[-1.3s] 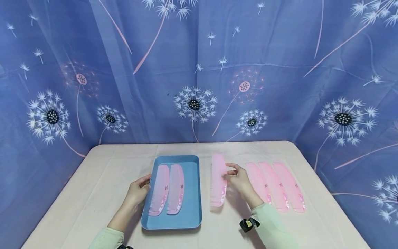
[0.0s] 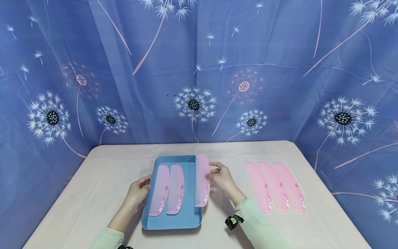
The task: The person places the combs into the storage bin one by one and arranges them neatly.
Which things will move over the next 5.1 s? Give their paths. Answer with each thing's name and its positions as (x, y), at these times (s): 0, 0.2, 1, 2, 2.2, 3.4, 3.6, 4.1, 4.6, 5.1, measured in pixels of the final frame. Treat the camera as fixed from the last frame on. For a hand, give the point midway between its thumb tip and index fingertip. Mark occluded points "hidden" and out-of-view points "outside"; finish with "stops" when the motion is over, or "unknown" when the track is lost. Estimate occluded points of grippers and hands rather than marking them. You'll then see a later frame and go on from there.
pink plastic comb: (202, 181) (201, 181) (199, 182) (190, 188) stops
right hand: (210, 171) (209, 171) (205, 172) (216, 169) (220, 168) (254, 169) (258, 170) (264, 174) (266, 175) (265, 178)

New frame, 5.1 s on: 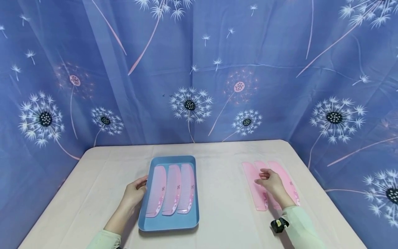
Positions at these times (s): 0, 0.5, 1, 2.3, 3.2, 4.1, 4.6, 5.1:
pink plastic comb: (255, 186) (255, 186) (254, 185) (249, 185) (240, 181) (227, 178) (217, 176) (204, 179)
right hand: (261, 176) (259, 178) (258, 178) (255, 177) (248, 174) (236, 169) (226, 168) (213, 170)

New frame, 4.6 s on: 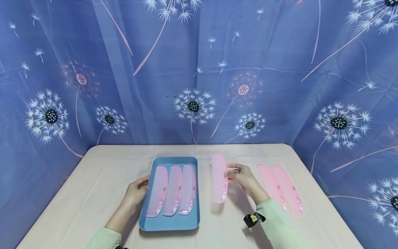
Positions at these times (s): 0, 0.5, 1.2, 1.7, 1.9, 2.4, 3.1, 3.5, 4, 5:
pink plastic comb: (220, 178) (206, 181) (190, 184) (183, 186) (180, 186) (174, 189) (169, 194) (167, 193) (165, 193) (162, 194)
right hand: (228, 171) (215, 172) (199, 175) (191, 177) (188, 178) (182, 180) (176, 185) (175, 185) (174, 185) (189, 175)

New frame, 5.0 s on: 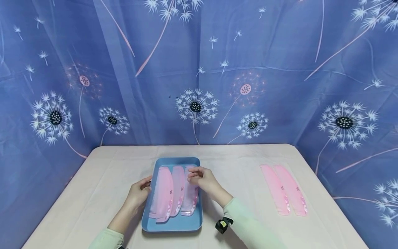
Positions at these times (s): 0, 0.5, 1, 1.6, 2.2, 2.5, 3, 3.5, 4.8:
right hand: (191, 176) (208, 171) (225, 170) (247, 170) (268, 171) (277, 173) (282, 178) (281, 182) (277, 185)

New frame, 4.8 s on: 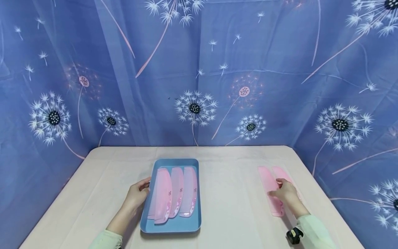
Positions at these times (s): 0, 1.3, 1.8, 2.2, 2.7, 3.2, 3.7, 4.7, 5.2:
pink plastic comb: (271, 191) (255, 184) (246, 181) (239, 180) (230, 181) (222, 181) (212, 181) (192, 185) (186, 189)
right hand: (275, 186) (264, 179) (255, 176) (248, 175) (239, 176) (230, 175) (220, 175) (200, 178) (194, 180)

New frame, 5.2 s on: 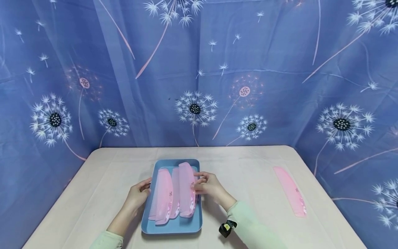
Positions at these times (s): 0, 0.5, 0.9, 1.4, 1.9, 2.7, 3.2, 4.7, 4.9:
pink plastic comb: (187, 190) (182, 190) (180, 190) (179, 191) stops
right hand: (195, 180) (191, 182) (189, 182) (187, 185) (187, 186) (206, 173) (224, 171) (278, 174) (284, 175)

